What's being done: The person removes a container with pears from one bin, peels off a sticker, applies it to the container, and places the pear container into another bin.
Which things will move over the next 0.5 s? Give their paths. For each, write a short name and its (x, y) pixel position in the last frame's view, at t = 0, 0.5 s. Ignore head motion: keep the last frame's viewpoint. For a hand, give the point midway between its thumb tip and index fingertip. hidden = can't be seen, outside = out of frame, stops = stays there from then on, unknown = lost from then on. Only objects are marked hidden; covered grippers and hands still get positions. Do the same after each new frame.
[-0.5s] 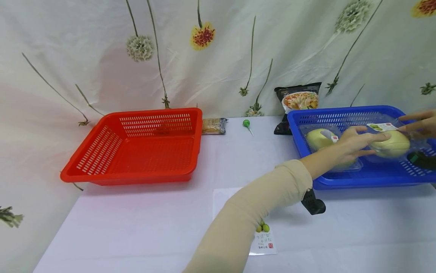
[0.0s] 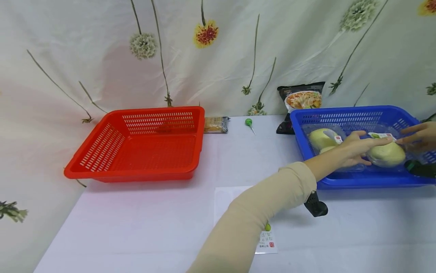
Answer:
left hand: (369, 136) (362, 146)

